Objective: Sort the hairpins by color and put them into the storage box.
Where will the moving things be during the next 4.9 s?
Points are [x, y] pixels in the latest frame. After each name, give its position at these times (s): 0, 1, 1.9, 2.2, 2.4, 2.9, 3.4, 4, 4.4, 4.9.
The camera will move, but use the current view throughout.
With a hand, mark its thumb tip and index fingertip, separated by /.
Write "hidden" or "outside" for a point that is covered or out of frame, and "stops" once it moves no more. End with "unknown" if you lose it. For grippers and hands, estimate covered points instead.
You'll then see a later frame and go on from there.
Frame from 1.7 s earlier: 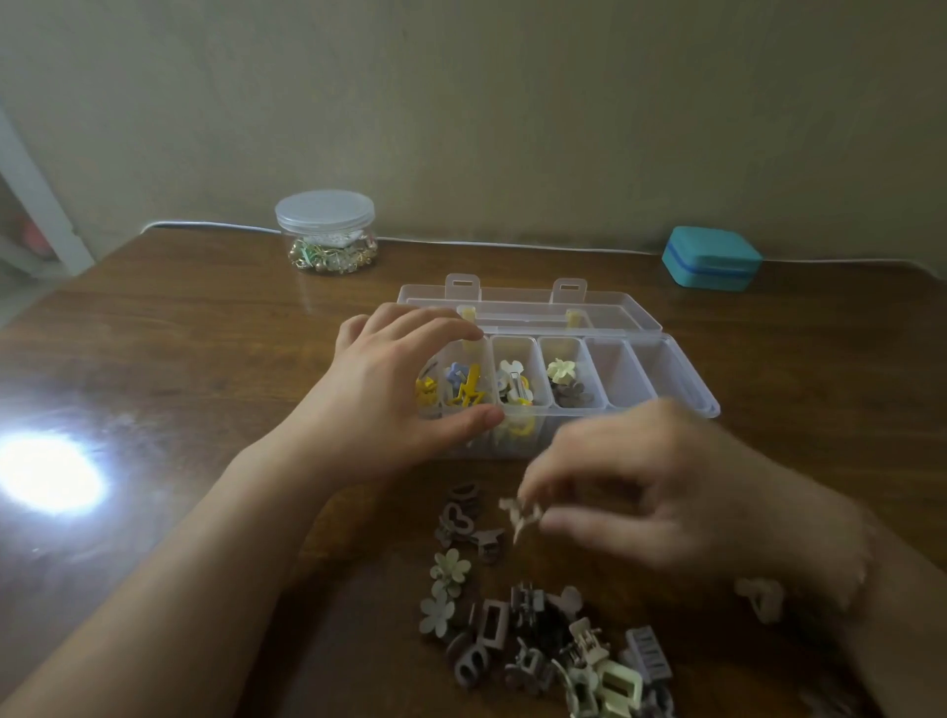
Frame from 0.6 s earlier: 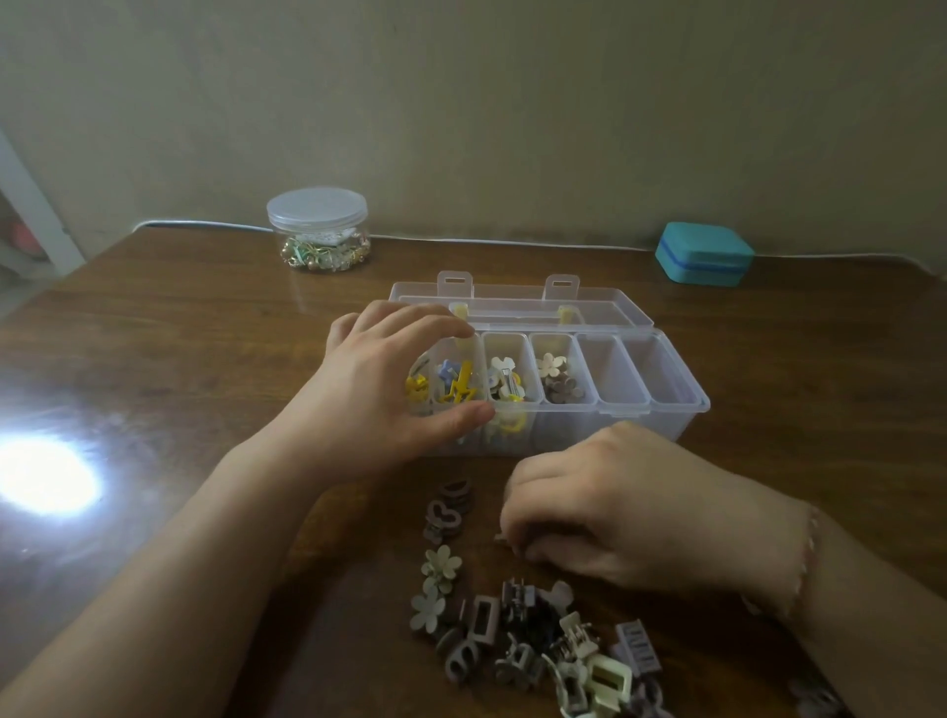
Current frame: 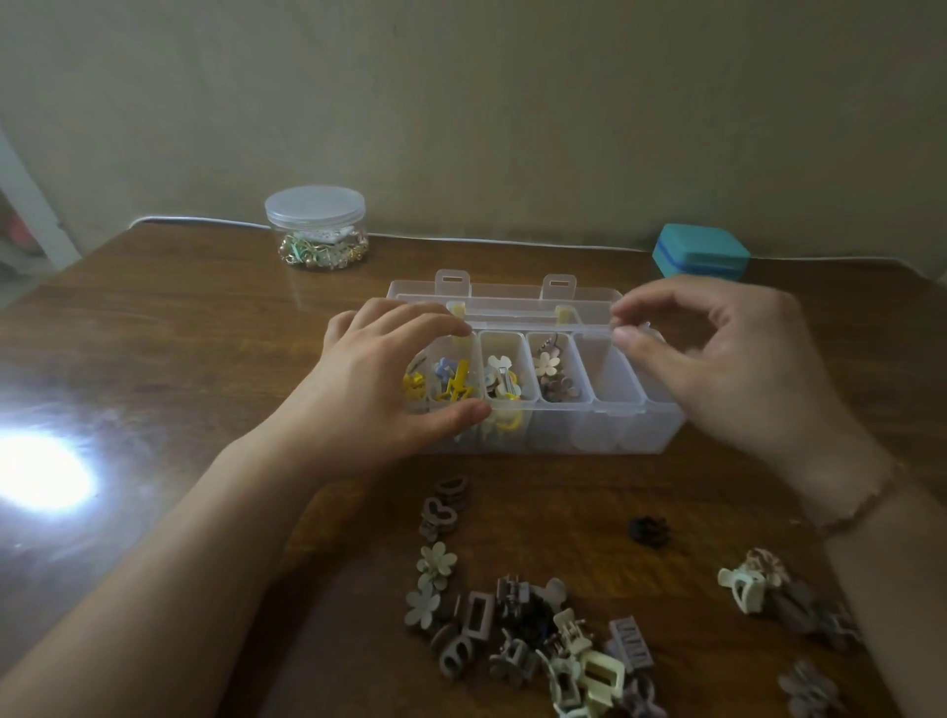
dark gray claw clip: [509, 595] [613, 353] hidden hidden hidden hidden hidden hidden hidden hidden
black claw clip: [534, 619] [534, 619] [585, 537] [607, 389] hidden hidden hidden hidden hidden hidden
small black claw clip: [648, 530] [648, 530] [648, 530] [648, 530] [648, 530] [633, 501] hidden hidden hidden hidden
cream openwork claw clip: [743, 588] [743, 588] [743, 588] [743, 588] [743, 588] [743, 588] [743, 588] [640, 369] [612, 395] [612, 395]
tan flower claw clip: [765, 565] [765, 565] [765, 565] [765, 565] [765, 565] [765, 565] [765, 565] [765, 565] [765, 565] [765, 542]
left hand: [489, 398]/[474, 322] [487, 398]/[472, 325] [486, 401]/[472, 329] [488, 398]/[475, 326] [488, 400]/[475, 328] [489, 401]/[476, 330] [488, 401]/[476, 330] [489, 404]/[479, 332] [488, 404]/[476, 334] [498, 410]/[488, 338]
right hand: [617, 334]/[605, 313] [616, 367]/[606, 332] [575, 562]/[541, 529] [610, 422]/[592, 401] [627, 387]/[615, 365] [618, 526]/[600, 503] [701, 513]/[668, 469] [638, 383]/[644, 363] [737, 262]/[737, 273] [720, 550]/[729, 532]

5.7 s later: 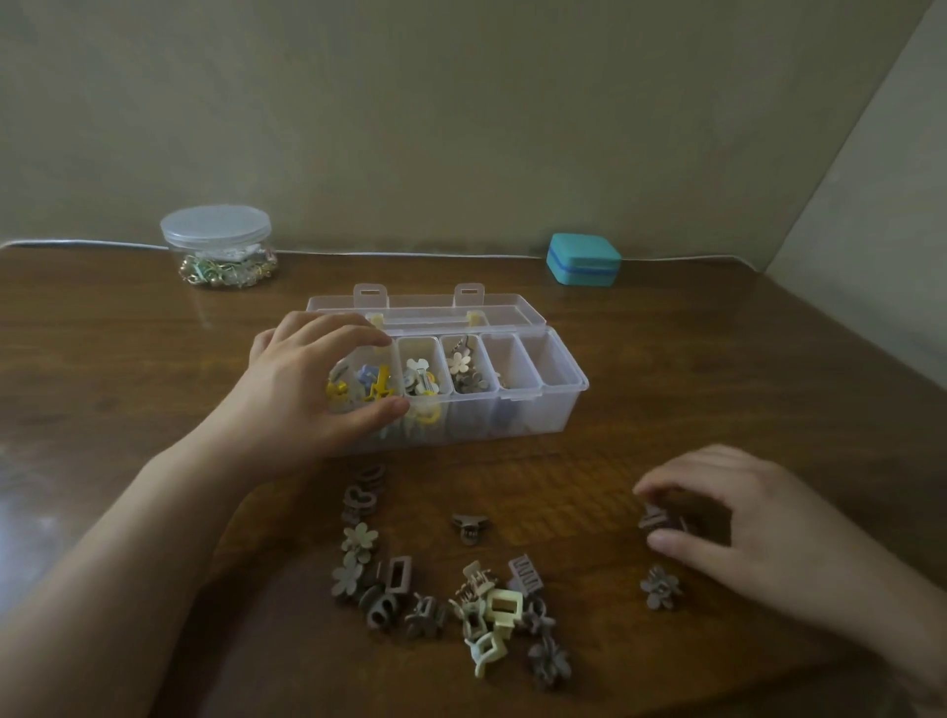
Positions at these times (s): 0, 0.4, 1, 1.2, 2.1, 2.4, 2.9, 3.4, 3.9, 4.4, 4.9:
brown ridged claw clip: [657, 518] [560, 318] hidden hidden hidden hidden hidden hidden hidden hidden hidden
small gray-brown claw clip: [681, 537] [681, 537] [683, 532] [627, 402] hidden hidden hidden hidden hidden hidden hidden
taupe flower clip: [660, 588] [660, 588] [660, 588] [660, 588] [629, 507] [495, 357] [495, 357] hidden hidden hidden hidden
taupe rounded claw clip: [469, 527] [469, 527] [469, 527] [469, 527] [469, 527] [469, 527] [474, 506] hidden hidden hidden hidden
beige toothed claw clip: [476, 579] [476, 579] [476, 579] [476, 579] [476, 579] [476, 579] [476, 579] [476, 579] [454, 535] [509, 379] [509, 379]
pale green flower clip: [471, 616] [471, 616] [471, 616] [471, 616] [471, 616] [471, 616] [471, 616] [471, 616] [471, 616] [471, 616] [461, 546]
right hand: [651, 544]/[629, 510] [547, 330]/[548, 306] [655, 552]/[641, 537] [607, 417]/[597, 393] [618, 520]/[596, 499] [530, 330]/[522, 313] [467, 508]/[438, 506] [501, 395]/[490, 375] [473, 536]/[451, 539] [509, 411]/[495, 386] [467, 546]/[443, 523]

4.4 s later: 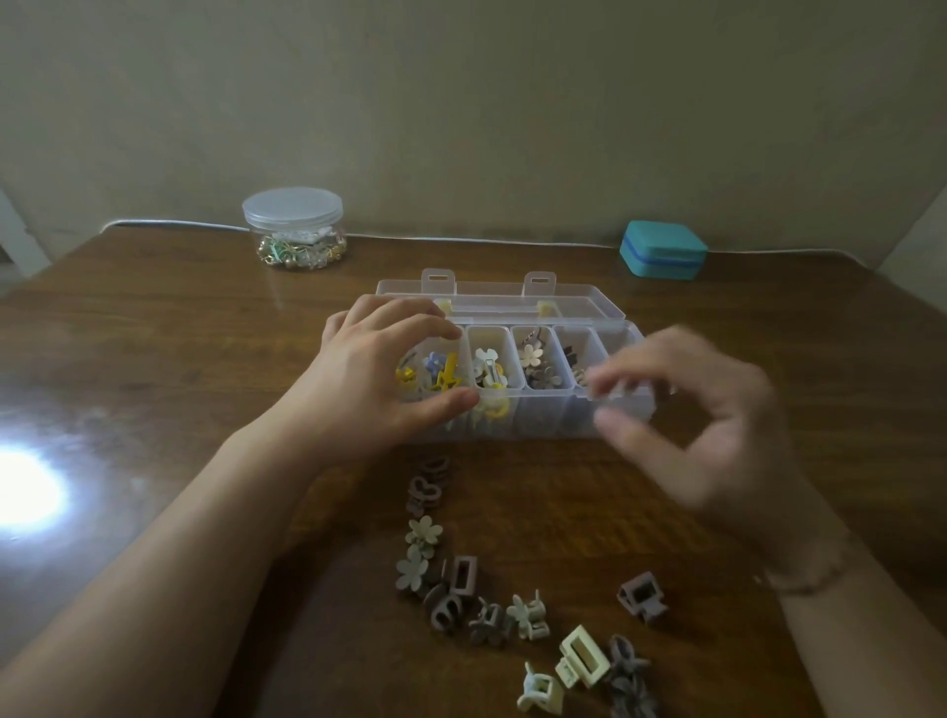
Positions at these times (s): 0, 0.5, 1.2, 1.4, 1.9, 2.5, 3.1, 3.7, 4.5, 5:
pale green flower clip: [527, 616] [533, 556] [620, 372] [620, 372] [594, 378] [604, 363] hidden hidden hidden hidden
dark gray flower clip: [630, 696] [630, 696] [630, 696] [630, 696] [630, 696] [630, 696] [630, 696] [630, 696] [626, 530] [634, 380]
mauve loop claw clip: [624, 656] [624, 656] [624, 656] [624, 656] [624, 656] [624, 656] [624, 656] [624, 656] [593, 510] [595, 498]
right hand: [595, 414]/[580, 385] [542, 557]/[516, 529] [634, 381]/[624, 369] [638, 395]/[624, 383] [640, 388]/[622, 367] [628, 385]/[610, 341] [642, 626]/[588, 588] [624, 446]/[617, 416] [620, 538]/[546, 479] [646, 372]/[646, 337]

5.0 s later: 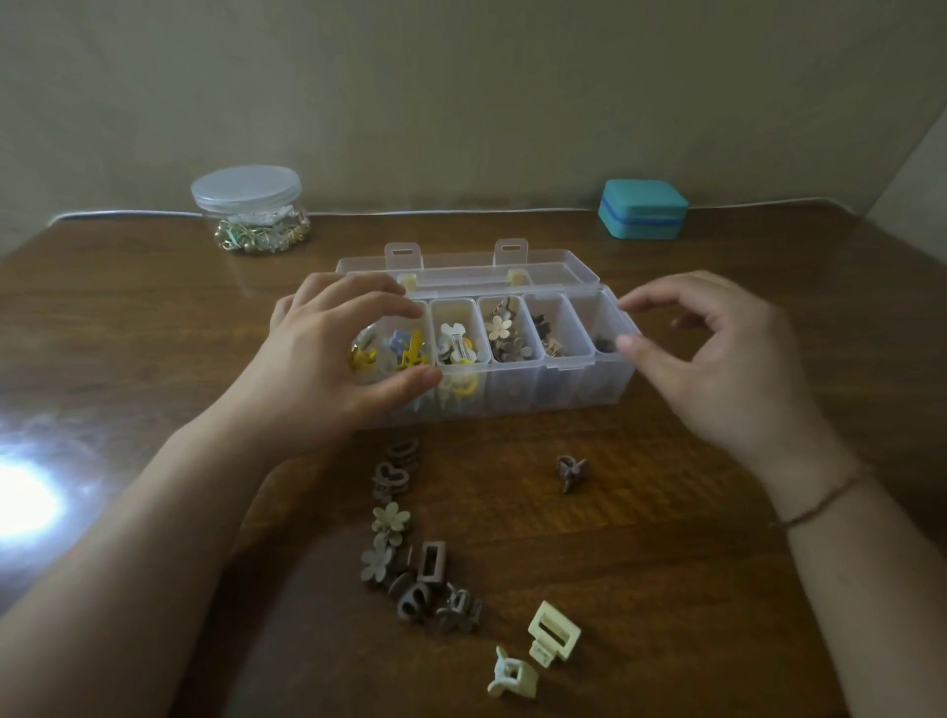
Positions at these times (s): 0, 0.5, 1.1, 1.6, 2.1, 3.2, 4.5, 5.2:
mauve loop claw clip: [570, 471] [574, 421] hidden hidden hidden hidden hidden hidden
pale yellow rectangular clip: [553, 632] [553, 632] [553, 632] [598, 321] [607, 365] hidden hidden hidden
right hand: [617, 335]/[615, 298] [555, 434]/[531, 416] [579, 642]/[521, 588] [601, 337]/[608, 324] unknown

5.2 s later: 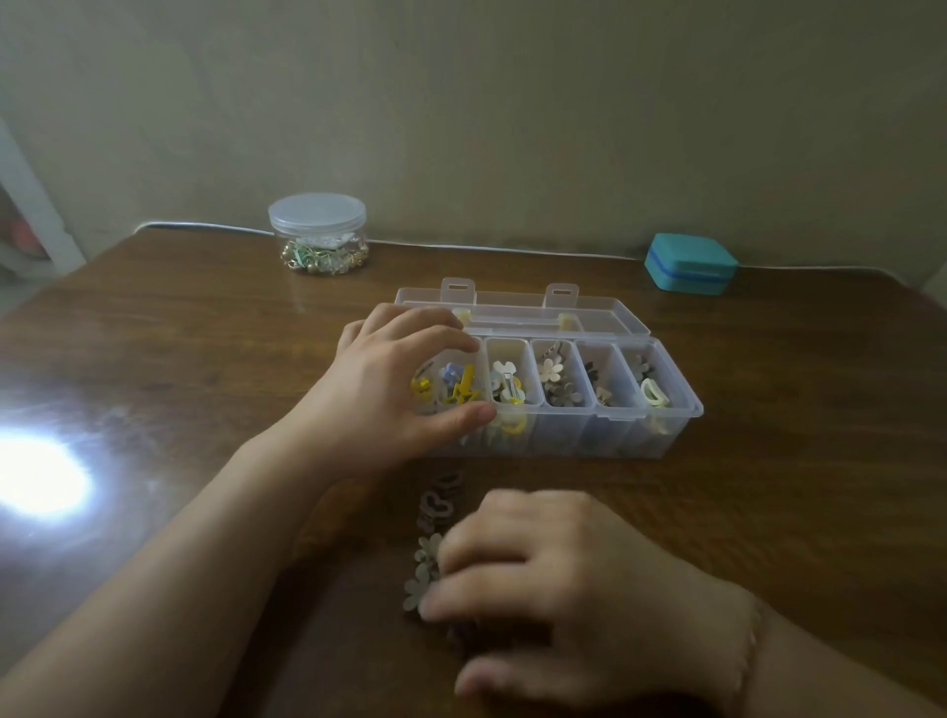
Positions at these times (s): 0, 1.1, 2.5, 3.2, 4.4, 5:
dark double-loop clip: [465, 635] [655, 397] hidden hidden hidden hidden
cream flower clip: [429, 551] [429, 551] [458, 540] hidden hidden hidden
right hand: [451, 648]/[424, 586] [466, 575]/[414, 526] [468, 540]/[459, 528] [453, 565]/[421, 524] [439, 645]/[406, 611] [649, 329]/[642, 307]

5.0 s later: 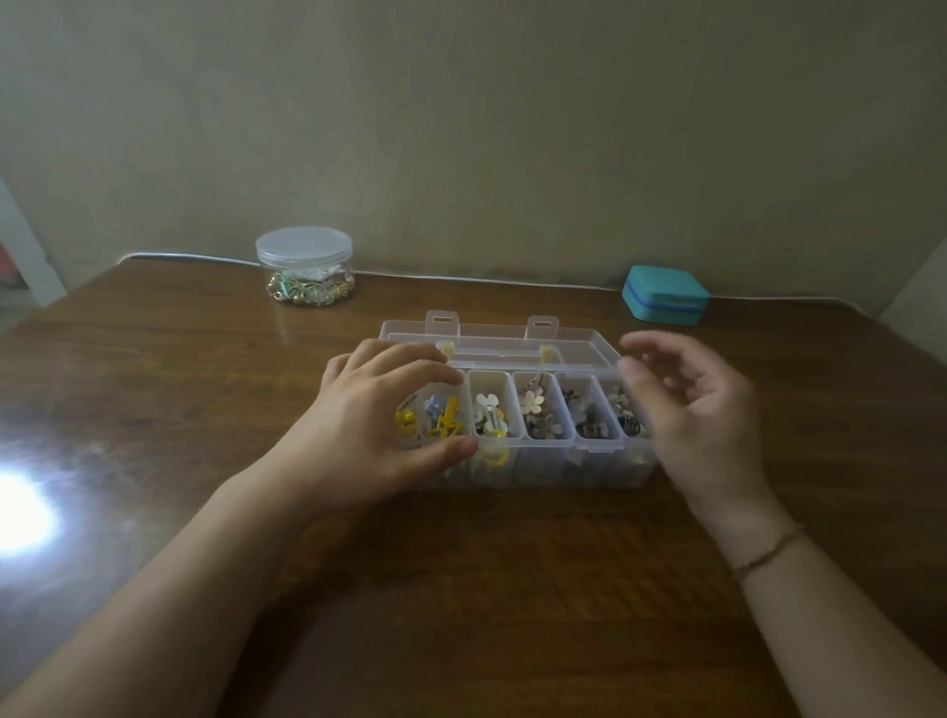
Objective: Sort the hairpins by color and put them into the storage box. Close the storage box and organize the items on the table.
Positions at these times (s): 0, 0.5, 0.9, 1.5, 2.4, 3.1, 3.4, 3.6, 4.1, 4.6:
clear storage box with yellow handle: [515, 415] [515, 414] [536, 442] [541, 446] [497, 282] [492, 268] stops
round clear lidded jar: [306, 266] [306, 266] [306, 266] [306, 266] [306, 266] [306, 266] [314, 248] [380, 176] [452, 211] [450, 212]
teal square case: [666, 295] [666, 295] [666, 295] [666, 295] [666, 295] [666, 295] [666, 295] [666, 295] [660, 289] [549, 213]
left hand: [475, 436]/[469, 377] [336, 296]/[386, 307] [422, 366]/[429, 370] [463, 489]/[460, 411] [455, 279]/[436, 258] [361, 269]/[279, 225] [351, 240]/[279, 212] [420, 184]/[345, 145] [491, 228]/[404, 162] [412, 290]/[362, 270]
right hand: [625, 363]/[618, 342] [688, 341]/[623, 345] [726, 339]/[641, 416] [616, 497]/[623, 420] [550, 275]/[554, 256] [552, 306]/[584, 255] [549, 307]/[575, 253] [550, 300]/[577, 253] [626, 313]/[678, 284] [523, 230]/[567, 200]

